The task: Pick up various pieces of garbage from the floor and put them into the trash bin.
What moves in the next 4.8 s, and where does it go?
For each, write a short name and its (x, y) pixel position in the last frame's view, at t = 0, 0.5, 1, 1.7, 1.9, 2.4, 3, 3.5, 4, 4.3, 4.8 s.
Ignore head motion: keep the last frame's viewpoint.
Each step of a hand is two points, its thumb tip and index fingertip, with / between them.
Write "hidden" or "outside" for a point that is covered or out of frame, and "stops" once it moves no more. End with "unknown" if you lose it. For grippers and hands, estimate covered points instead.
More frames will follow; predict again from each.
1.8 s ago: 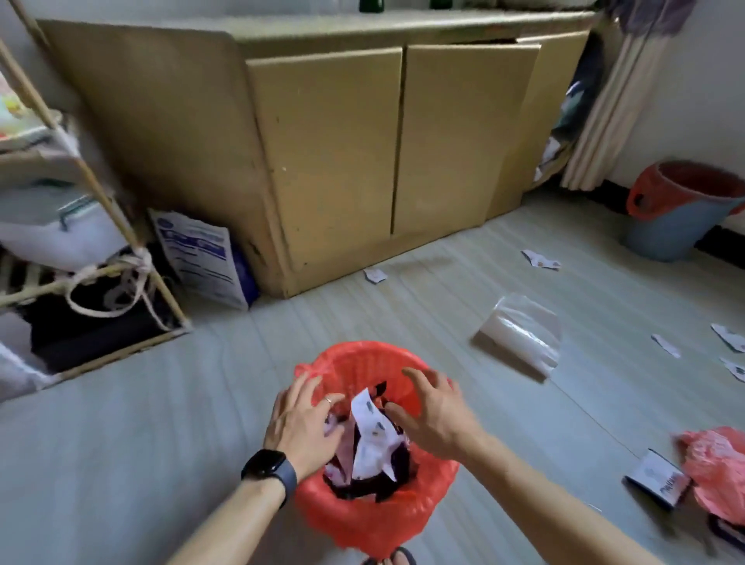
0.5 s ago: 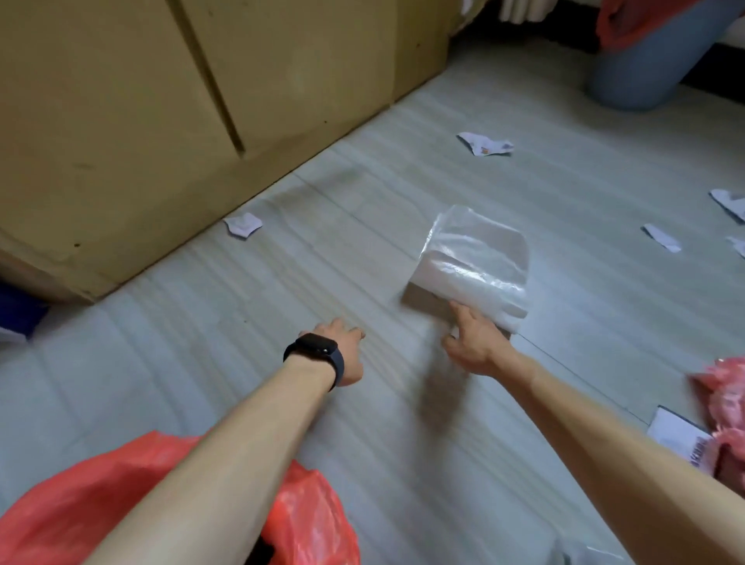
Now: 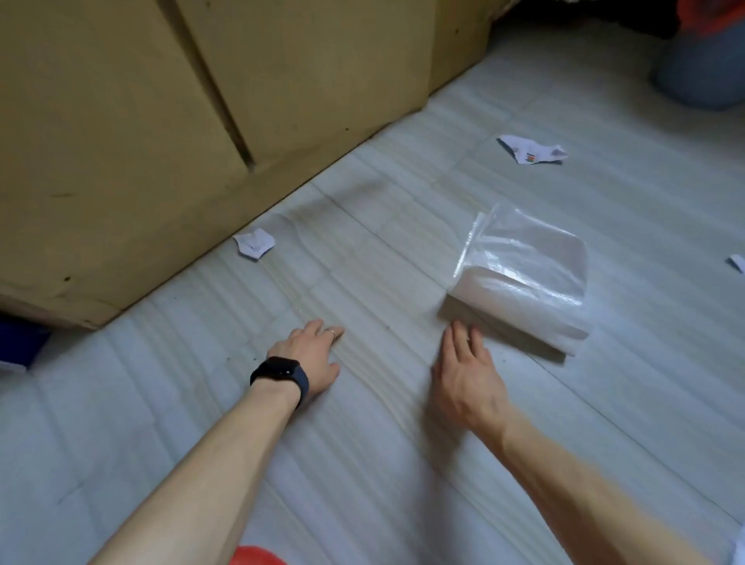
small white paper scrap: (254, 242) (251, 237) (411, 345) outside outside hidden hidden hidden hidden hidden hidden
left hand: (335, 362)/(340, 324) (282, 265)/(269, 244) (401, 362)/(411, 356) (247, 556)/(273, 531) outside outside unknown
right hand: (440, 362)/(453, 342) (428, 357)/(442, 327) (452, 358)/(451, 346) outside outside outside unknown

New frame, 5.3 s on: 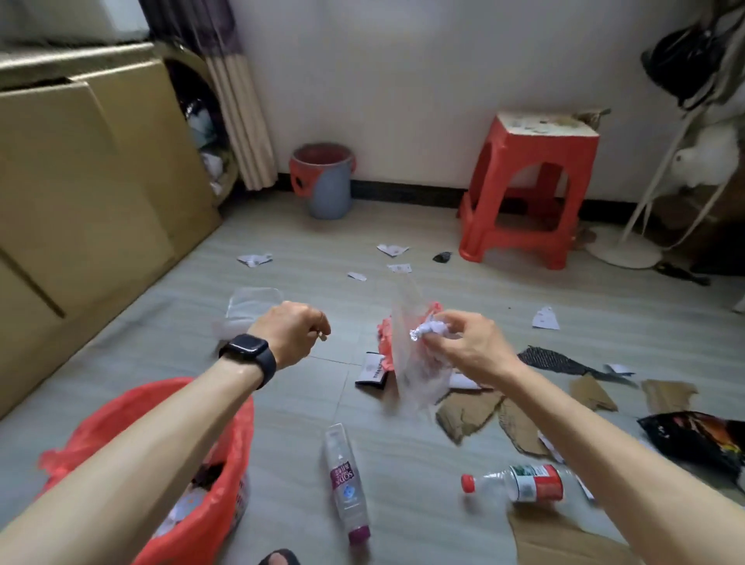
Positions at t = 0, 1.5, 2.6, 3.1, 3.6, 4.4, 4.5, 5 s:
clear plastic bag: (417, 350) (258, 314) (370, 356) (359, 383) (354, 397) (367, 408) (367, 409) (383, 419)
small crumpled paper scrap: (430, 330) (303, 369) hidden hidden hidden hidden hidden hidden
left hand: (310, 330)/(325, 333) (221, 317)/(220, 318) (313, 317)/(311, 312) (298, 327)/(297, 332) (283, 334)/(286, 324) (290, 334)/(291, 332) (289, 330)/(289, 327) (302, 369)/(311, 360)
right hand: (423, 336)/(423, 332) (304, 369)/(309, 364) (402, 322)/(404, 330) (404, 322)/(398, 322) (394, 336)/(397, 333) (414, 330)/(395, 328) (417, 330)/(395, 329) (417, 334)/(393, 335)

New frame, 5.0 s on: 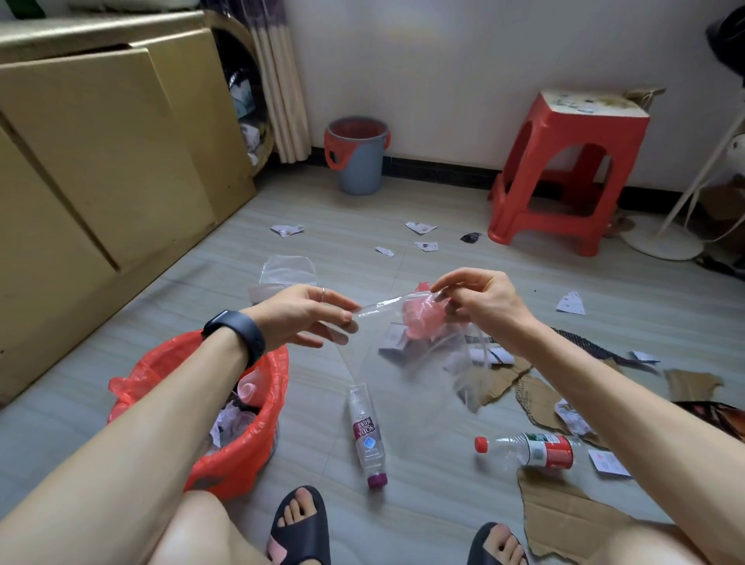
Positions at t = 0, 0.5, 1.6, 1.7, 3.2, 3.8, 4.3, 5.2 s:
clear plastic bag: (417, 373) (398, 364) (413, 351) (418, 349) (413, 333) (413, 335) (403, 322) (395, 302)
left hand: (352, 316)/(358, 311) (348, 299)/(351, 289) (330, 287)/(353, 279) (336, 283)/(354, 284) (355, 277)/(346, 251) (338, 280)/(351, 272) (338, 290)/(343, 269) (335, 282)/(332, 283)
right hand: (457, 296)/(435, 294) (438, 302)/(442, 280) (433, 277)/(427, 283) (432, 280)/(428, 281) (437, 285)/(441, 264) (450, 291)/(436, 284) (447, 298)/(436, 276) (445, 289)/(433, 278)

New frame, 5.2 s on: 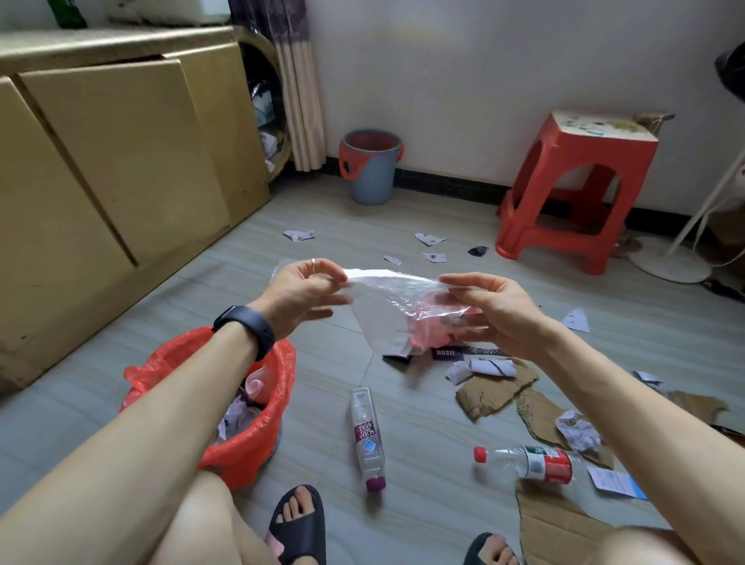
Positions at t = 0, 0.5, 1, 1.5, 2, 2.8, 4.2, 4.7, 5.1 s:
clear plastic bag: (402, 305) (396, 309) (396, 305) (390, 304) (377, 287) (308, 285) (223, 370) (209, 360) (248, 392)
left hand: (346, 284)/(344, 283) (351, 304)/(353, 273) (356, 285)/(354, 279) (349, 305)/(353, 280) (341, 282)/(340, 271) (278, 277)/(273, 268) (186, 440)/(187, 418) (188, 419)/(193, 409) (197, 411)/(200, 404)
right hand: (450, 295)/(439, 284) (443, 303)/(442, 281) (451, 297)/(442, 285) (443, 311)/(436, 291) (429, 300)/(428, 291) (347, 309)/(352, 288) (248, 338)/(256, 335) (232, 319)/(242, 324) (261, 371)/(268, 375)

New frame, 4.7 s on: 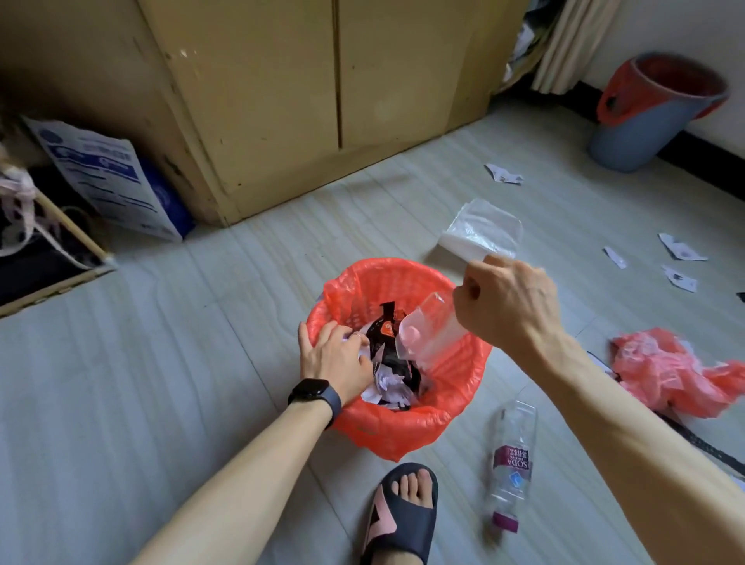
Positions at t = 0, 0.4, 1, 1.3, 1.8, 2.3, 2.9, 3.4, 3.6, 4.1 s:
clear plastic bag: (433, 328) (435, 367) (442, 341) stops
folded white paper scrap: (656, 451) (656, 451) (656, 451) (656, 451) (656, 451) (656, 451) (625, 469) (608, 466) (597, 459) (620, 470)
rolled white paper: (714, 474) (714, 474) (714, 474) (714, 474) (714, 474) (714, 474) (670, 483) (691, 443) (680, 443) outside
left hand: (360, 354)/(364, 341) (370, 350)/(373, 341) (367, 348)/(362, 320) (376, 340)/(375, 306) (679, 391)/(703, 354) (650, 488)/(666, 466) (612, 460)/(617, 462) (611, 468)/(608, 451) (602, 464)/(600, 436) (634, 470)/(624, 469)
right hand: (471, 286)/(477, 295) (454, 348)/(455, 352) (456, 360)/(473, 303) (462, 352)/(479, 321) outside outside (687, 499)/(684, 483) (698, 452)/(700, 455) (689, 456)/(695, 450) outside

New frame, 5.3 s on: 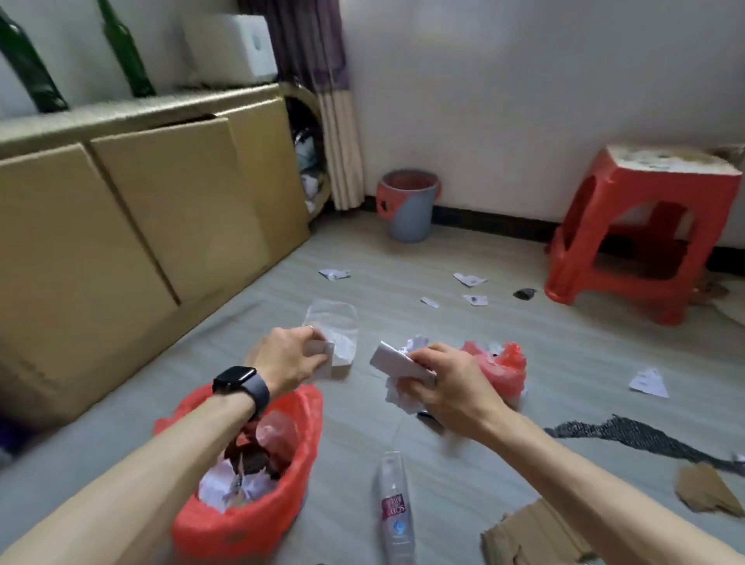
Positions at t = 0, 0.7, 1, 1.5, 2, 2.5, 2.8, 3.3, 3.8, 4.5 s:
rolled white paper: (400, 365) (227, 448) (221, 466) hidden hidden hidden hidden hidden hidden hidden
crumpled white paper ball: (407, 379) (239, 447) (235, 476) hidden hidden hidden hidden hidden hidden hidden
crumpled pink plastic bag: (498, 367) (498, 367) (498, 367) (498, 367) (498, 367) (498, 367) (478, 367) (485, 400) (492, 437) (374, 333)
white card with black edge: (431, 421) (431, 421) (431, 421) (431, 421) (431, 421) (431, 421) (433, 397) (429, 409) (430, 419) (266, 365)
left hand: (331, 349)/(323, 345) (189, 459)/(177, 434) (190, 486)/(152, 445) (226, 433)/(217, 407) (382, 389)/(388, 365) (426, 393)/(425, 384) (441, 416)/(435, 400) (411, 418)/(412, 411) (428, 428)/(412, 412) (254, 367)/(250, 357)
right hand: (408, 385)/(400, 374) (223, 445)/(231, 411) (273, 461)/(290, 415) (294, 450)/(300, 410) (484, 388)/(486, 362) (460, 373)/(478, 339) (462, 394)/(461, 372) (484, 424)/(479, 410) (499, 471)/(487, 456) (382, 367)/(379, 359)

